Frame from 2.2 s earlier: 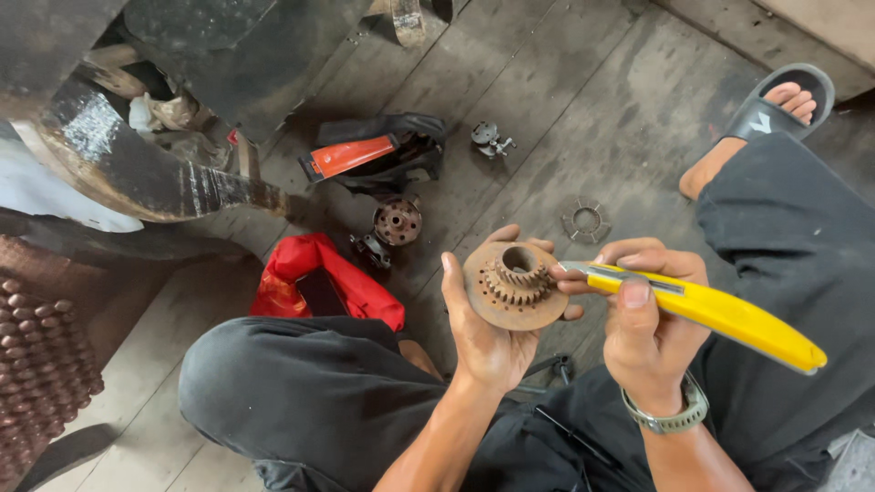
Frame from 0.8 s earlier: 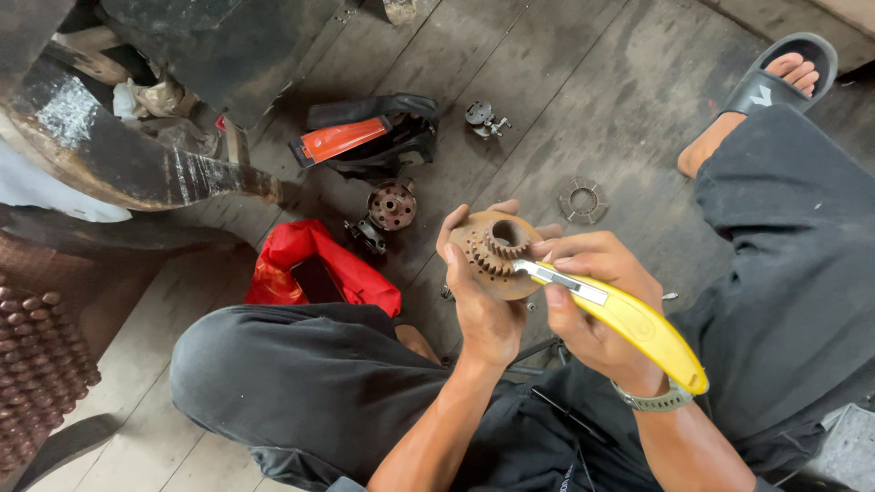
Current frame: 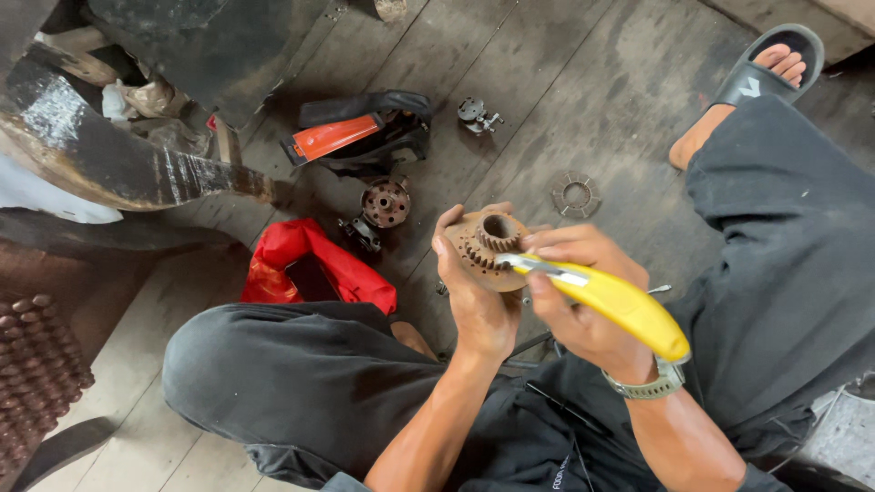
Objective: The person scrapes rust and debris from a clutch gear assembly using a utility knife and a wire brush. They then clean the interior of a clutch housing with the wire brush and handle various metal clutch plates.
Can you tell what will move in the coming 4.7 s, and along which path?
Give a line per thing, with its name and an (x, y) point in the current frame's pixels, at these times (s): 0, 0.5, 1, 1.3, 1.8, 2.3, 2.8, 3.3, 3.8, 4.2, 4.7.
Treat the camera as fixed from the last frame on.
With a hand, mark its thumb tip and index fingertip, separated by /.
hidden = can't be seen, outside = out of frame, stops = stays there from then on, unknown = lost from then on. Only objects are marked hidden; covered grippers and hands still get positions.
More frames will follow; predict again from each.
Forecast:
yellow utility knife: (602, 298) (606, 310) (615, 315) (605, 316) (610, 317) (665, 293) (630, 293) (628, 292) (579, 336) (588, 335) (590, 338)
left hand: (435, 243)/(460, 209) (438, 242)/(464, 202) (437, 247)/(462, 204) (434, 249)/(458, 209) (438, 252)/(458, 206) (420, 261)/(456, 208) (420, 258)/(457, 209) (419, 252)/(456, 204) (425, 257)/(449, 201) stops
right hand: (526, 269)/(539, 258) (525, 279)/(540, 266) (528, 279)/(544, 267) (520, 285)/(535, 268) (526, 286)/(538, 266) (586, 273)/(582, 256) (547, 275)/(561, 259) (551, 273)/(567, 256) (517, 306)/(530, 285) (515, 299)/(533, 279) (514, 297)/(533, 280)

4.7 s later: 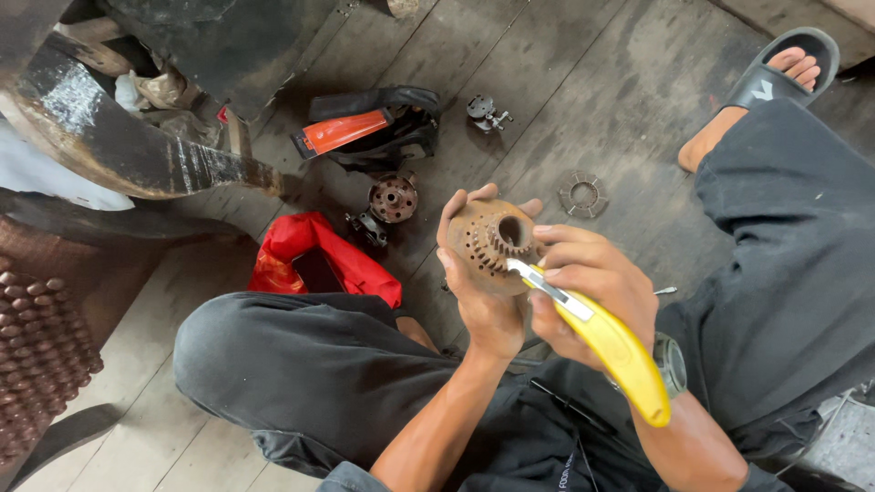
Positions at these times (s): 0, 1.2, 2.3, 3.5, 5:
yellow utility knife: (600, 332) (648, 321) (593, 328) (604, 311) (588, 336)
left hand: (439, 253)/(462, 195) (444, 245)/(459, 201) (431, 248)/(452, 180) (433, 235)/(465, 175) (443, 251)/(458, 183)
right hand: (525, 290)/(543, 273) (577, 295)/(587, 269) (521, 296)/(539, 269) (532, 286)/(542, 262) (519, 303)/(535, 279)

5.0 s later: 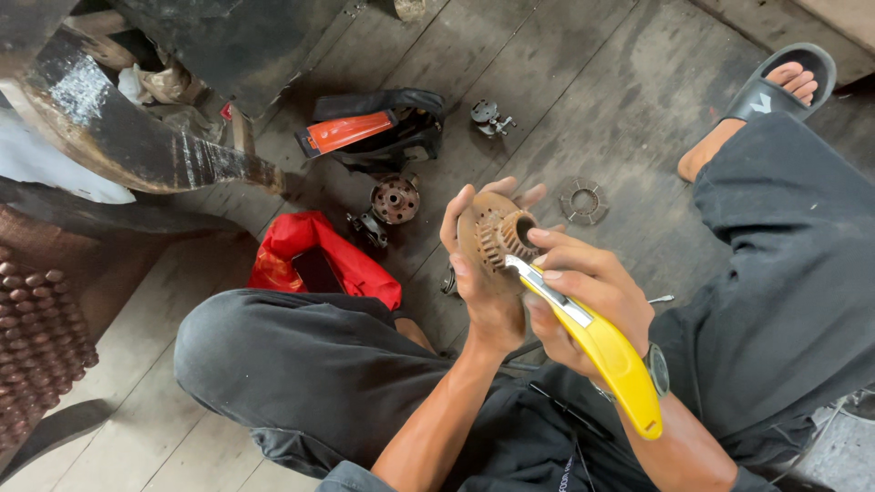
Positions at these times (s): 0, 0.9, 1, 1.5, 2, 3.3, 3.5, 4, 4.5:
rusty clutch gear assembly: (498, 241) (495, 245) (496, 247) (485, 250) (472, 218) (465, 191) (473, 177) (518, 156) (517, 148)
yellow utility knife: (596, 339) (698, 313) (696, 312) (630, 211) (532, 238) stops
yellow-handled wire brush: hidden (553, 266) (553, 266) (553, 266) (532, 229) (579, 182) (782, 158) (644, 143) (645, 79)
left hand: (453, 251)/(468, 185) (439, 243)/(511, 188) (440, 246)/(513, 190) (423, 255)/(505, 193) (422, 208)/(490, 168) (398, 167)/(473, 108) (396, 141)/(482, 96) (472, 116)/(504, 78) (482, 108)/(503, 83)
right hand: (528, 305)/(545, 282) (639, 274)/(666, 258) (637, 271)/(660, 255) (583, 200)/(602, 185) (540, 247)/(551, 232) (589, 177)/(594, 163) (738, 108)/(741, 73) (612, 141)/(638, 129) (614, 132)/(627, 132)

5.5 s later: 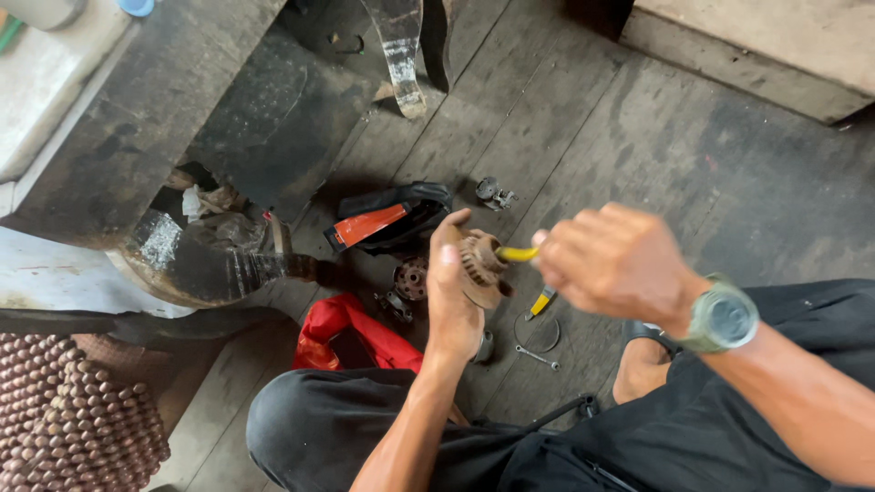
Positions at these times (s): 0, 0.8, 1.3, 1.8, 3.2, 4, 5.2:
rusty clutch gear assembly: (480, 267) (485, 269) (454, 263) (465, 269) (479, 278) (505, 294) (495, 289)
yellow-handled wire brush: (521, 254) (527, 267) (586, 227) (542, 274) (472, 277) (488, 289) (494, 288)
left hand: (445, 248)/(465, 214) (456, 247)/(475, 216) (407, 258)/(460, 209) (453, 297)/(462, 222) (527, 291)/(415, 240) (557, 364)/(419, 236) (556, 335)/(429, 251)
right hand: (543, 262)/(552, 257) (540, 269)/(557, 270) (601, 234)/(608, 211) (562, 271)/(581, 273) (529, 264)/(549, 272) (546, 277)/(568, 274) (544, 267)/(567, 272)

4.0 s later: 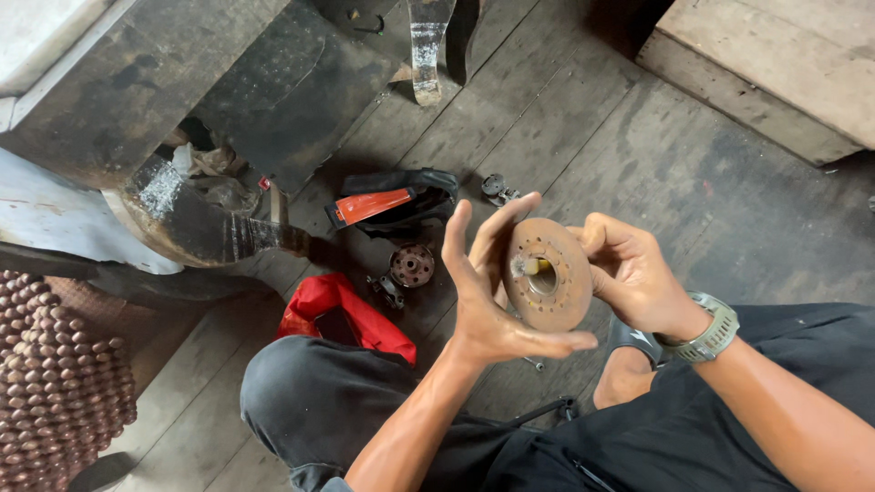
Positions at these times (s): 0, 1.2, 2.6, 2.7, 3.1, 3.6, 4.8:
rusty clutch gear assembly: (547, 275) (537, 269) (501, 252) stops
yellow-handled wire brush: (539, 265) (539, 268) (504, 255) (500, 255) (499, 254) (496, 253) (503, 250)
left hand: (589, 350)/(467, 206) (591, 321)/(475, 223) (552, 277)/(451, 220) (550, 276)/(451, 224) (551, 276)/(446, 228) (544, 272)/(444, 226) (541, 274)/(448, 224)
right hand: (578, 266)/(596, 267) (568, 260)/(590, 267) (550, 253)/(568, 264) (543, 255)/(564, 265) (551, 250)/(560, 262) (544, 253)/(561, 265) (531, 289)/(512, 274)

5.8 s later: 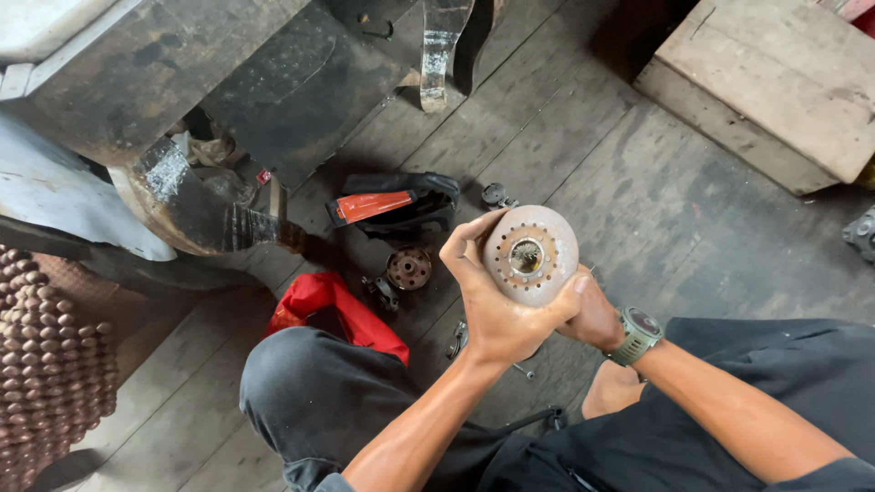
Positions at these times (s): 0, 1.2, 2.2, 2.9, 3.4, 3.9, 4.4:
rusty clutch gear assembly: (530, 256) (535, 270) (506, 308) (513, 335) (528, 337) stops
yellow-handled wire brush: (528, 258) (534, 270) (500, 297) (506, 326) (521, 333) stops
left hand: (579, 282)/(487, 222) (581, 297)/(490, 236) (560, 341)/(463, 265) (560, 385)/(473, 298) (570, 392)/(488, 305) (571, 387)/(495, 297) (574, 393)/(495, 303)
right hand: (537, 294)/(518, 270) (540, 300)/(529, 293) (542, 300)/(532, 316) (543, 311)/(556, 335) (552, 314)/(562, 341) stops

